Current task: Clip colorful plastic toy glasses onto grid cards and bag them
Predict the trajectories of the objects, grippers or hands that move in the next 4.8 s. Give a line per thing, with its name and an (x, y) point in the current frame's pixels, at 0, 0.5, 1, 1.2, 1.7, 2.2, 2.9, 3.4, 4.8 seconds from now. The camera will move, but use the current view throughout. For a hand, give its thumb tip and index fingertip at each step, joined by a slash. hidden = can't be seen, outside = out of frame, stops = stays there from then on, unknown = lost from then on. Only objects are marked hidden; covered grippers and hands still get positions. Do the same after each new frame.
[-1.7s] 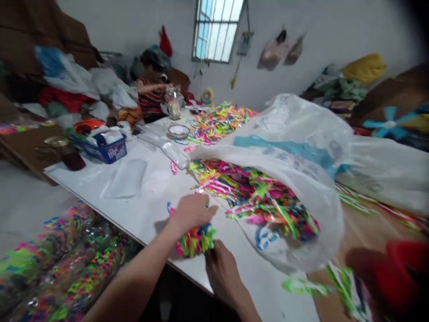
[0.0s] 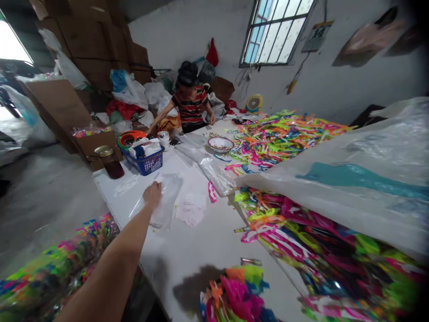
bundle of colorful toy glasses on a grid card: (235, 297) (235, 297) (235, 297) (235, 297) (235, 297) (235, 297) (235, 297) (235, 297) outside
clear plastic bag: (161, 199) (185, 188) (396, 93) outside hidden outside outside hidden (253, 267)

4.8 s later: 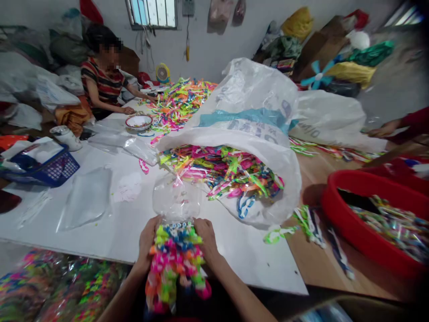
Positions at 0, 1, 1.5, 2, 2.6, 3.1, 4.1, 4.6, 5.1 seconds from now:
bundle of colorful toy glasses on a grid card: (177, 261) (188, 284) (188, 293) (185, 296) (188, 282) (124, 276) (122, 246) (133, 244) (149, 256)
clear plastic bag: (177, 200) (184, 206) (190, 216) (186, 227) (186, 256) (123, 277) (123, 250) (112, 251) (136, 260)
left hand: (161, 225)/(162, 218) (169, 236)/(171, 232) (173, 265)/(170, 241) unknown
right hand: (190, 231)/(187, 226) (212, 224)/(205, 217) (208, 267)/(205, 246) (209, 277)/(204, 254) (227, 315)/(227, 305) (166, 234)/(175, 225) (131, 257)/(141, 245) (178, 214)/(179, 216) (128, 192)/(126, 187)

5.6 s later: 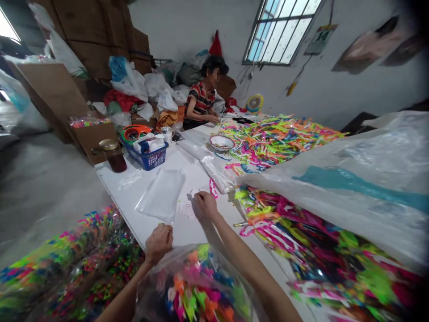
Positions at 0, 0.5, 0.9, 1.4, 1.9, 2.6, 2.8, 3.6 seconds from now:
bundle of colorful toy glasses on a grid card: (201, 288) (200, 279) (202, 299) outside outside outside outside outside
clear plastic bag: (194, 284) (200, 272) (202, 287) (207, 318) (191, 317) outside outside outside
small white paper label: (190, 196) (234, 215) hidden hidden hidden hidden hidden hidden
left hand: (170, 232)/(172, 234) (165, 222)/(173, 220) unknown
right hand: (197, 197)/(196, 200) (252, 214)/(248, 204) unknown

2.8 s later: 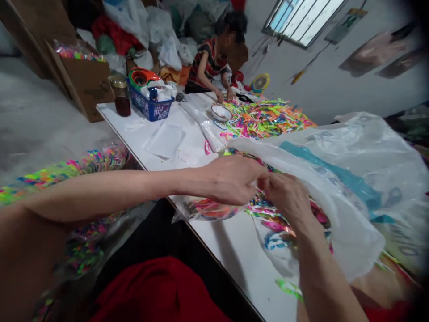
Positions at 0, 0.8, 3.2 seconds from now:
clear plastic bag: (211, 206) (223, 200) hidden
left hand: (250, 189)/(263, 191) (196, 174)/(199, 172) unknown
right hand: (268, 182)/(262, 183) (264, 196)/(261, 192) unknown

